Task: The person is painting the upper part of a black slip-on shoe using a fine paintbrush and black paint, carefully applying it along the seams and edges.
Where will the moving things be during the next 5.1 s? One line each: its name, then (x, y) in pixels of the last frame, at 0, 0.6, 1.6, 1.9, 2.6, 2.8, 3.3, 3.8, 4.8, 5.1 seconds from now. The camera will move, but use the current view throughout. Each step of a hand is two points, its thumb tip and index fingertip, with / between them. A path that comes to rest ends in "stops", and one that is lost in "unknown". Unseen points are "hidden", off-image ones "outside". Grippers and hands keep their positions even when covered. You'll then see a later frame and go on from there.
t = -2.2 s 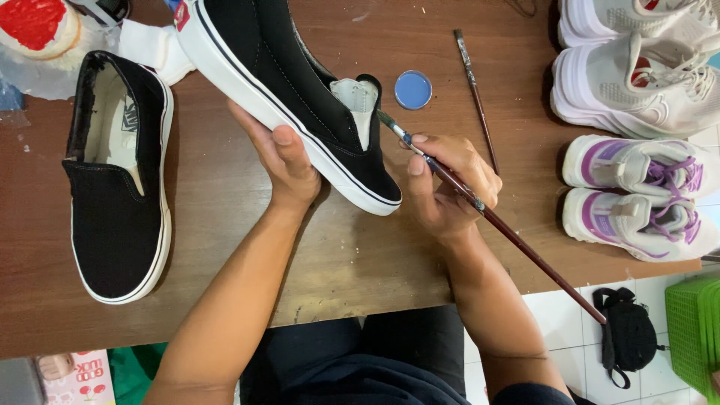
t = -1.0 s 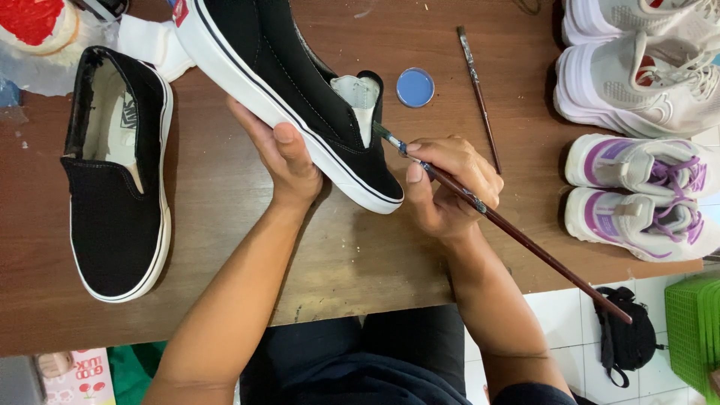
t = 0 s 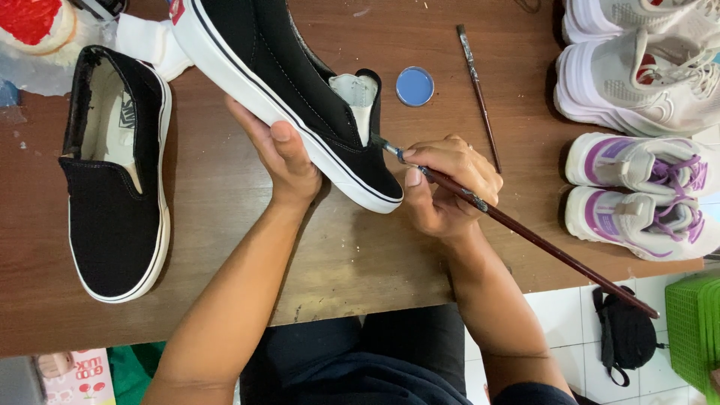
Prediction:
black slip-on shoe: (287, 93) (286, 93) (329, 101) stops
long red-brown paintbrush: (514, 225) (523, 228) (476, 220) (471, 213) (480, 216) (476, 217) (486, 225) (478, 224) (479, 235) (488, 225)
left hand: (285, 121)/(222, 69) (282, 122)/(219, 74) (284, 86)/(311, 78) (282, 86)/(314, 73) (277, 86)/(327, 88) (278, 85)/(327, 88) (276, 88)/(327, 92) stops
right hand: (405, 171)/(406, 160) (403, 176)/(401, 169) (406, 149)/(408, 144) (403, 140)/(403, 133) (408, 144)/(409, 134) (393, 154)/(391, 145) (401, 162)/(398, 153) (394, 159)/(393, 152) (387, 170)/(386, 164) (395, 157)/(394, 156)

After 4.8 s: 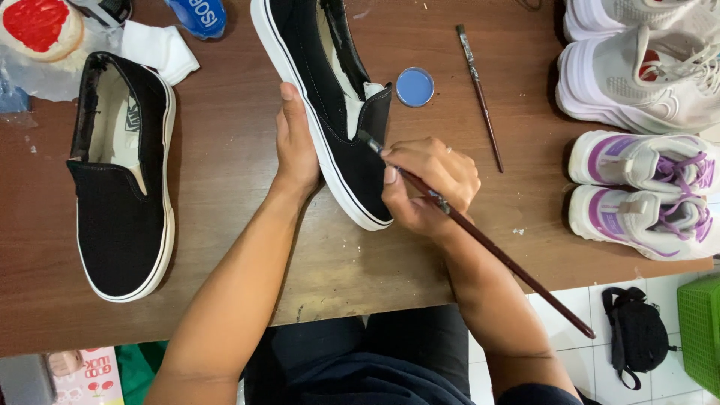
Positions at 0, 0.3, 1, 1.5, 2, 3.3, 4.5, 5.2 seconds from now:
black slip-on shoe: (327, 104) (326, 103) (328, 104) (328, 101) (327, 102) (283, 160) (264, 144) (247, 96)
long red-brown paintbrush: (475, 232) (484, 222) (486, 210) (498, 202) (499, 199) (500, 243) (516, 267) (461, 233)
left hand: (271, 89)/(321, 93) (271, 91)/(320, 93) (273, 93)/(321, 93) (277, 86)/(329, 86) (278, 89)/(327, 87) (275, 193)/(239, 170) (287, 168)/(218, 133) (254, 138)/(164, 88)
right hand: (383, 168)/(382, 163) (390, 155)/(390, 154) (414, 133)/(410, 125) (419, 132)/(418, 123) (407, 140)/(411, 132) (413, 166)/(413, 159) (409, 189)/(404, 182) (390, 175)/(391, 170)

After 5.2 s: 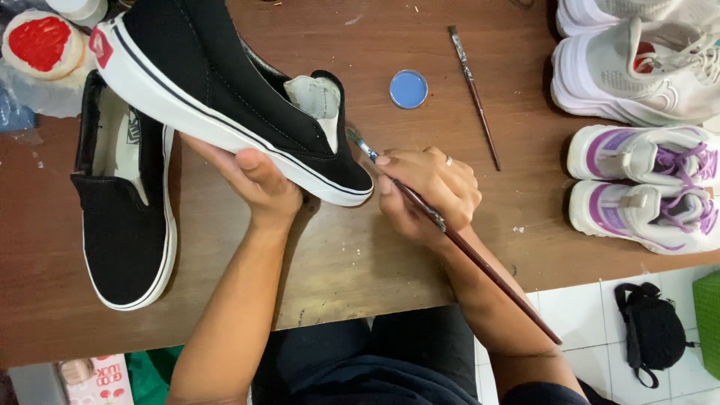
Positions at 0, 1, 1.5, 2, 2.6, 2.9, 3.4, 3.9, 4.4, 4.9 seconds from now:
black slip-on shoe: (242, 107) (240, 108) (238, 108) (241, 107) (238, 108) (237, 109) (300, 116) (289, 143) (296, 133) (338, 148)
long red-brown paintbrush: (453, 235) (461, 242) (462, 243) (470, 237) (473, 235) (475, 235) (520, 105) (548, 49) (512, 45) (499, 51)
left hand: (250, 148)/(163, 103) (245, 143)/(159, 100) (242, 146)/(157, 100) (246, 152)/(165, 105) (240, 151)/(160, 103) (238, 150)/(161, 104) (231, 94)/(274, 76) (215, 91)/(249, 68) (259, 96)/(286, 77) (312, 117)/(317, 102)
right hand: (382, 179)/(382, 174) (373, 186)/(369, 180) (367, 190)/(364, 187) (369, 187)/(365, 181) (373, 186)/(370, 181) (376, 187)/(376, 180) (460, 71)/(453, 61) (452, 66)/(446, 67) (440, 67)/(436, 72) (437, 71)/(432, 78)

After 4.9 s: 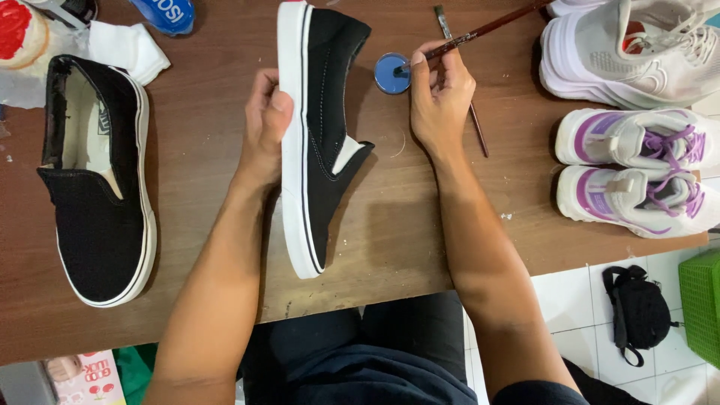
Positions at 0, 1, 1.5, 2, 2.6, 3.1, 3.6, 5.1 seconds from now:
long red-brown paintbrush: (484, 30) (480, 30) (484, 27) (514, 171) (500, 201) (506, 198) (502, 194) (511, 187)
left hand: (287, 103)/(295, 87) (289, 99)/(298, 85) (291, 98)/(299, 87) (289, 99)/(285, 85) stops
right hand: (419, 53)/(415, 60) (417, 54)/(411, 61) (417, 54)/(412, 59) (409, 132)/(412, 123) (363, 163)/(365, 157) (365, 166)/(365, 162) (360, 161)/(360, 160) (368, 168)/(369, 173)

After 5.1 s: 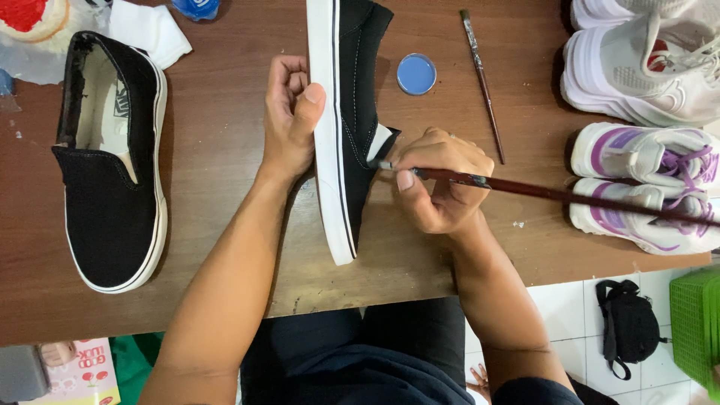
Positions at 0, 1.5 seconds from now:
left hand: (318, 89)/(315, 77) (338, 98)/(315, 78)
right hand: (403, 166)/(400, 171) (410, 149)/(405, 150)

